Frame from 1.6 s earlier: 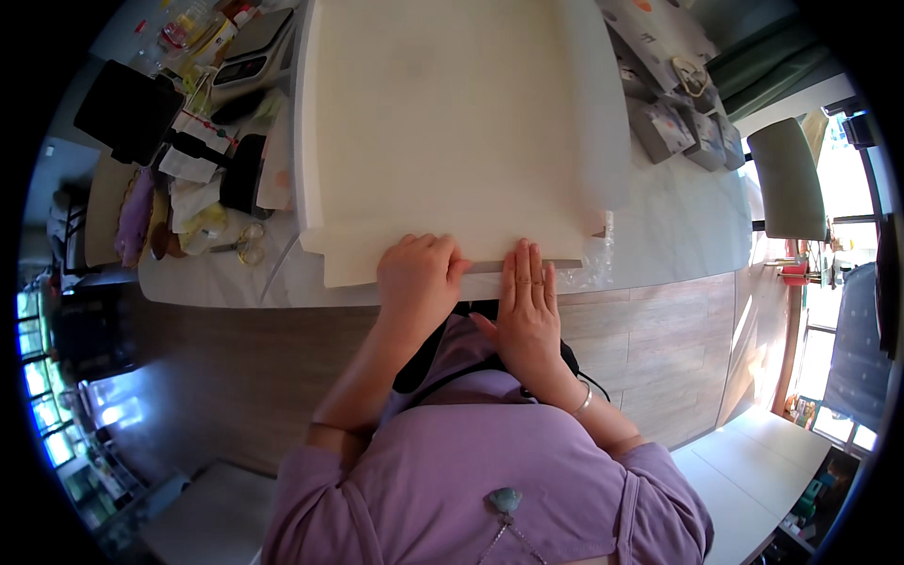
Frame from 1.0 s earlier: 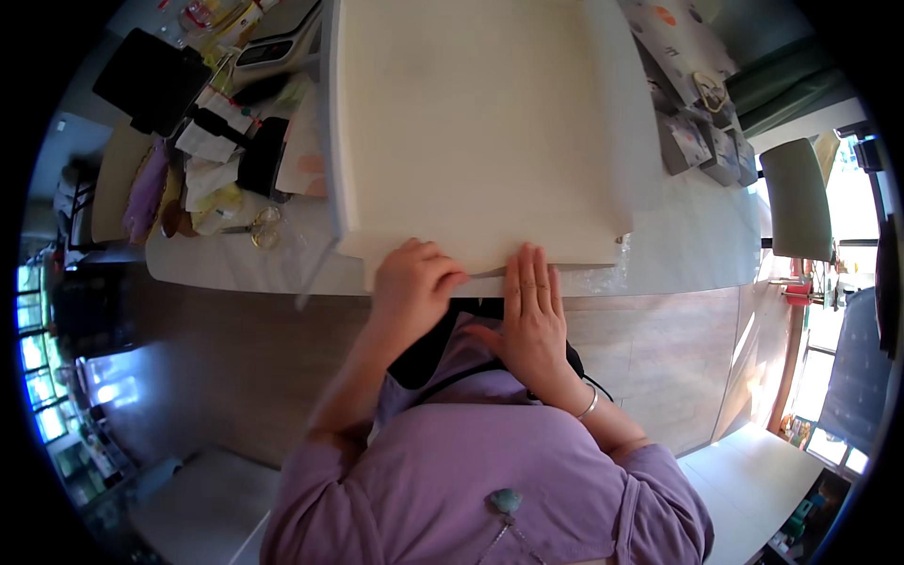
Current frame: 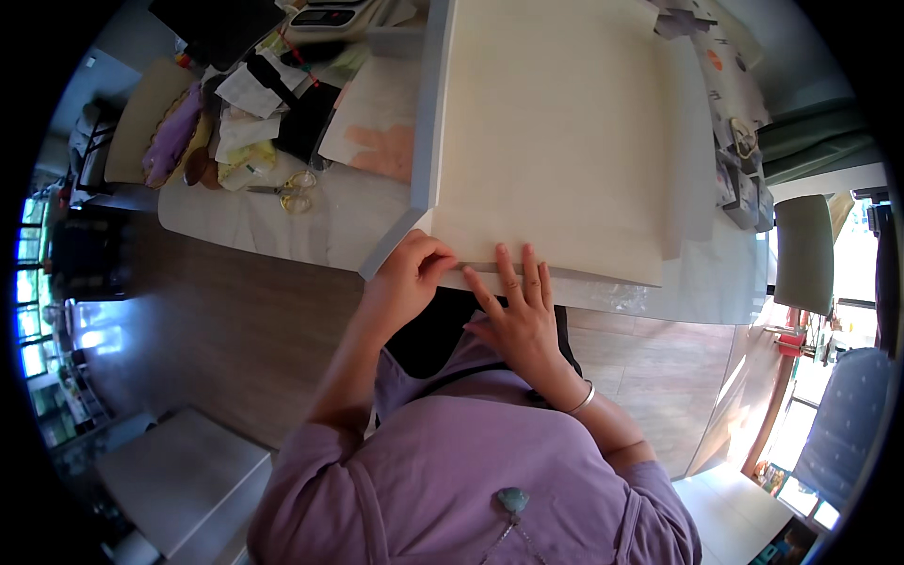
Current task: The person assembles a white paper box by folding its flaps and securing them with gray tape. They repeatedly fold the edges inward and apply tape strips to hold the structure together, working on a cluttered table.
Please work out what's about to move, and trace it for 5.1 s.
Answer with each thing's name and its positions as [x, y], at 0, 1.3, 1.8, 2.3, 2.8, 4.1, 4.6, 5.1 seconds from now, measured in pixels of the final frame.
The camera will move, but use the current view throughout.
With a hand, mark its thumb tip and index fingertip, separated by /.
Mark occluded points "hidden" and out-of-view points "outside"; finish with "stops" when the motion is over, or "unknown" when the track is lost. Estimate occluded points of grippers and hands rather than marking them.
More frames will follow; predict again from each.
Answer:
white paper box: [554, 130] [560, 125] [557, 127] [558, 129] [558, 130] [560, 113] stops
left hand: [451, 261]/[446, 252] [470, 282]/[484, 272] [461, 275]/[471, 260] [467, 259]/[478, 243] [474, 270]/[481, 255] [514, 235]/[498, 233] [508, 233]/[497, 227] [509, 229]/[531, 185]
right hand: [472, 326]/[465, 268] [531, 275]/[537, 269] [525, 276]/[516, 256] [507, 262]/[508, 253] [568, 284]/[570, 278] [608, 254]/[617, 257] [603, 242]/[617, 239] [543, 258]/[559, 215]

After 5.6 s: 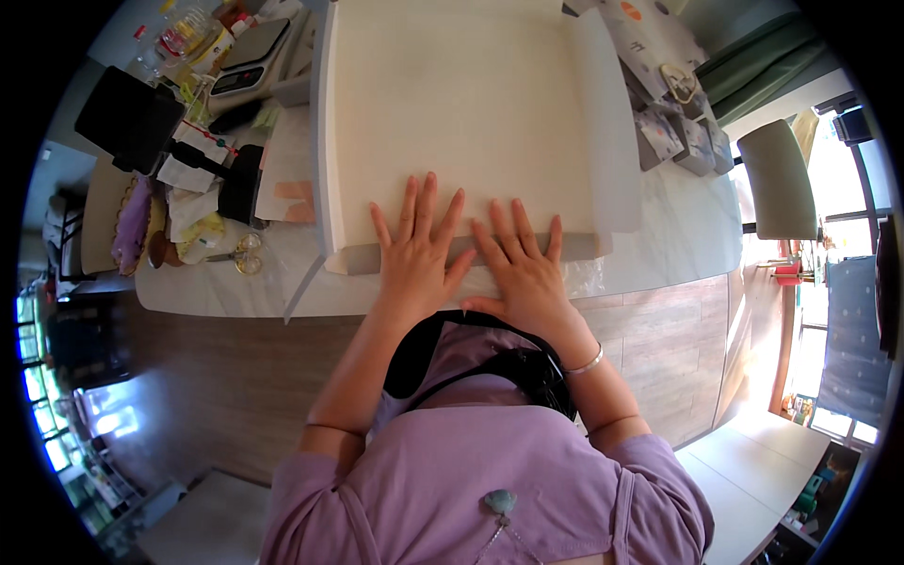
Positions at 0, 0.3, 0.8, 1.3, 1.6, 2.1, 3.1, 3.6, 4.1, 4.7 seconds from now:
white paper box: [463, 117] [463, 118] [459, 122] [471, 124] [598, 109] [483, 116] [454, 124] [460, 126] [458, 120] [456, 137]
left hand: [468, 252]/[457, 192] [450, 265]/[417, 201] [440, 315]/[430, 291] [463, 284]/[477, 264] [515, 244]/[506, 196] [396, 210]/[352, 156] [335, 299]/[346, 278] [329, 280]/[319, 262] [312, 281]/[312, 268] [361, 306]/[368, 299]
right hand: [462, 303]/[478, 221] [479, 309]/[512, 221] [651, 179]/[668, 174] [653, 194]/[650, 212] [713, 262]/[692, 272] [462, 295]/[462, 274] [583, 234]/[587, 207] [649, 250]/[648, 233] [607, 246]/[615, 218] [602, 282]/[594, 274]

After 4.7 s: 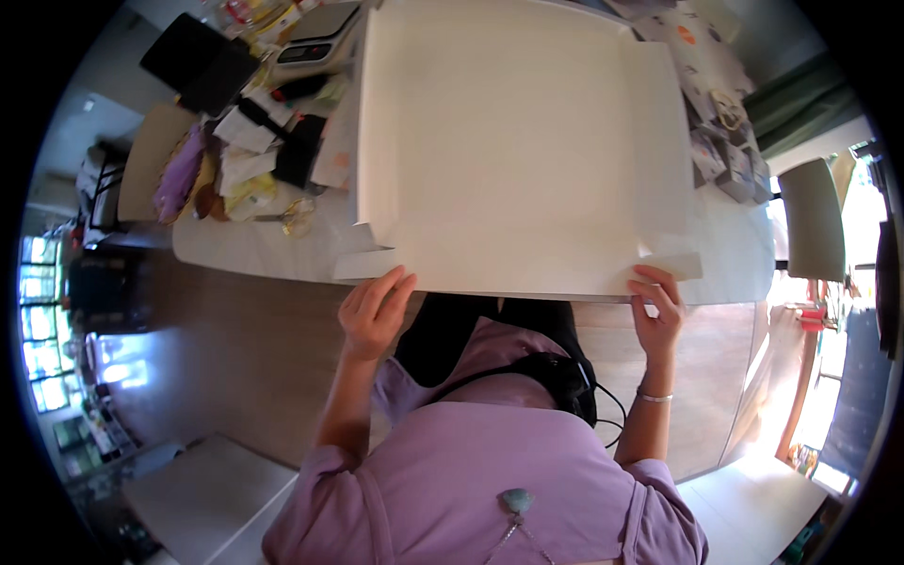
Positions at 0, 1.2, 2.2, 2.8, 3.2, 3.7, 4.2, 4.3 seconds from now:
white paper box: [517, 133] [512, 135] [509, 130] [508, 123] [506, 118] [500, 108] stops
left hand: [404, 283]/[412, 277] [437, 288]/[429, 281] [480, 287]/[472, 280] [504, 291]/[500, 286] [531, 290]/[526, 286] [529, 279]/[525, 277] [562, 282]/[550, 278] [562, 276]/[551, 276]
right hand: [639, 293]/[632, 283] [462, 285]/[465, 280] [533, 290]/[535, 289] [555, 296]/[552, 291] [574, 294]/[573, 290] [600, 283]/[605, 278] [595, 278]/[601, 276] [593, 277]/[603, 274]

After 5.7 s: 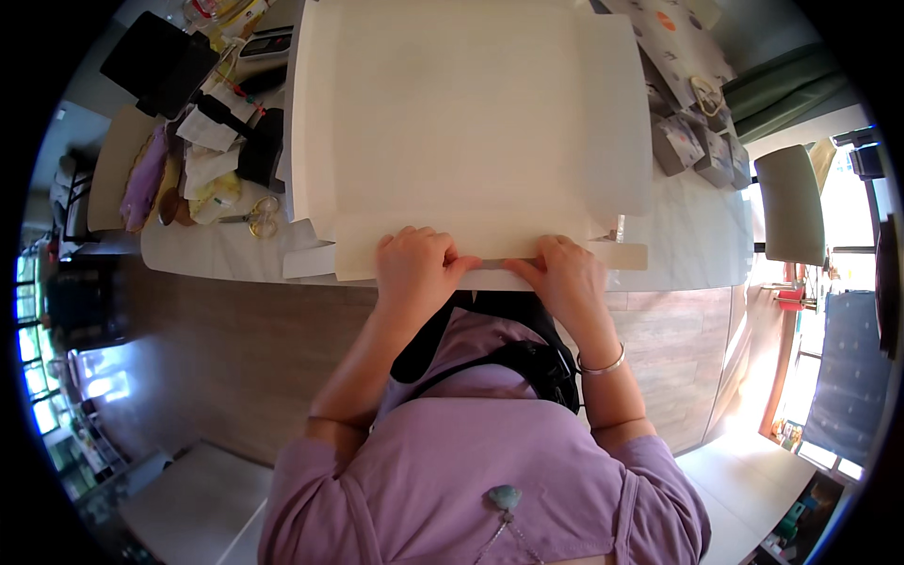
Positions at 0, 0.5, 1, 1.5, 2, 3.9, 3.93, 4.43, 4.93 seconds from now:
left hand: [471, 261]/[448, 265] [443, 264]/[425, 266] [376, 266]/[355, 270] [361, 259]/[343, 259] [419, 291]/[391, 248] [390, 283]/[383, 270] [390, 282]/[383, 268] [407, 268]/[406, 260] [401, 276]/[398, 269]
right hand: [510, 262]/[546, 268] [464, 262]/[499, 262] [455, 263]/[500, 264] [393, 256]/[436, 256] [404, 254]/[431, 250] [451, 274]/[448, 262] [450, 273]/[448, 262] [455, 264]/[458, 261] [518, 272]/[516, 262]

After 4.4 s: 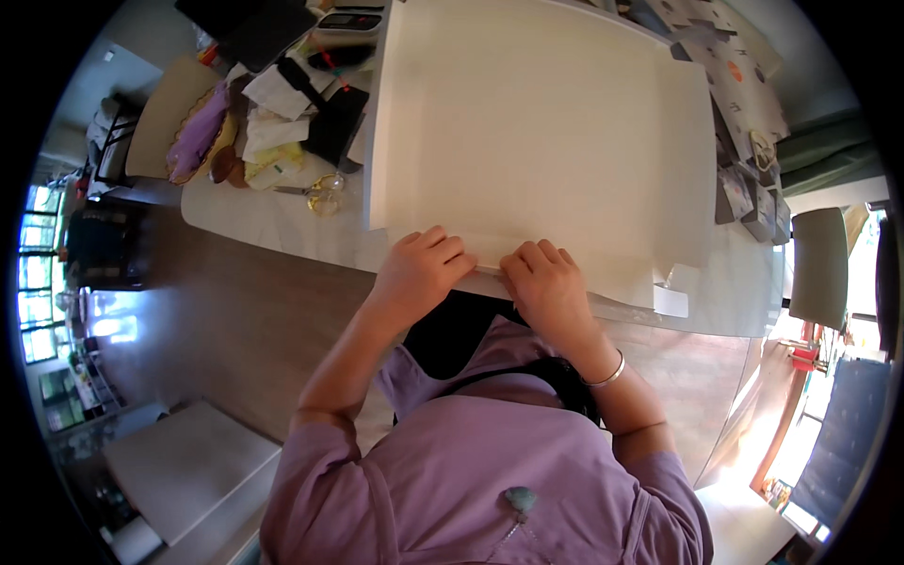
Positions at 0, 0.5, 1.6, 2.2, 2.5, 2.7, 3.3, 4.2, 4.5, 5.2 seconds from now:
white paper box: [548, 130] [551, 141] [556, 138] [550, 138] [546, 140] [544, 142] [549, 140] [552, 141] [551, 141] [543, 150]
left hand: [466, 272]/[468, 263] [459, 279]/[458, 271] [462, 233]/[446, 236] [453, 226]/[450, 221] [467, 229]/[460, 228] [467, 231]/[454, 230] [511, 254]/[487, 249] [503, 257]/[516, 204] [469, 252]/[465, 194] [498, 297]/[497, 247]
right hand: [513, 276]/[517, 274] [570, 293]/[571, 283] [599, 270]/[607, 269] [590, 262]/[618, 271] [589, 258]/[614, 266] [576, 257]/[598, 262] [532, 248]/[559, 250] [524, 263]/[542, 212] [562, 273]/[584, 225] [546, 298]/[554, 258]

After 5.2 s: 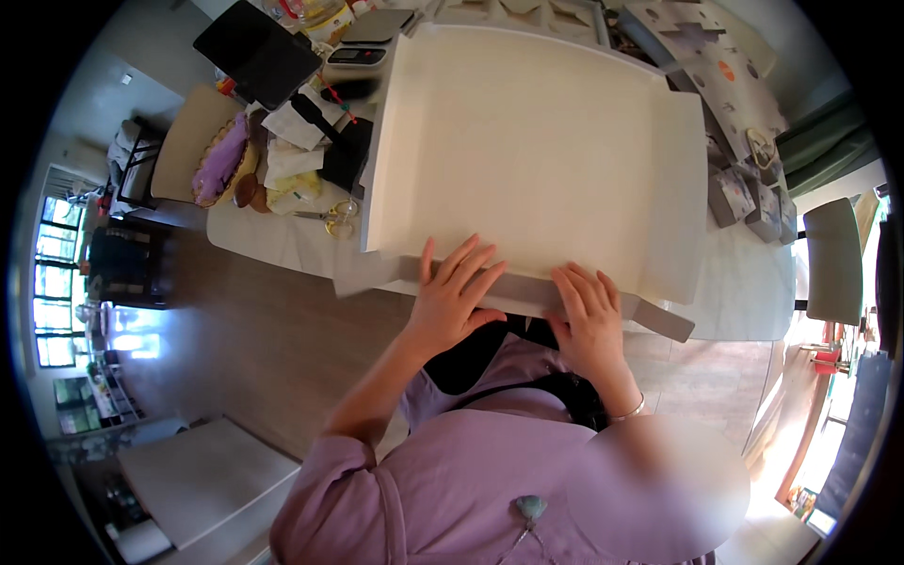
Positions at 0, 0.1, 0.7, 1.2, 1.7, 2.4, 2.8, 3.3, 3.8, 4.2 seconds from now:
white paper box: [537, 167] [529, 167] [533, 173] [541, 172] [541, 181] [542, 175] [578, 120] [572, 137] stops
left hand: [504, 311]/[501, 262] [494, 305]/[494, 283] [463, 300]/[471, 290] [467, 286]/[470, 269] [469, 311]/[477, 288] [397, 261]/[386, 239] [413, 215]/[401, 191] [414, 222]/[411, 198] [433, 311]/[427, 265] [386, 179]/[393, 174]
right hand: [551, 310]/[556, 271] [571, 312]/[568, 288] [584, 314]/[585, 308] [598, 298]/[586, 285] [612, 322]/[625, 299] [689, 274]/[696, 251] [730, 236]/[736, 214] [733, 237]/[720, 226] [761, 302]/[759, 296] [683, 285]/[704, 248]

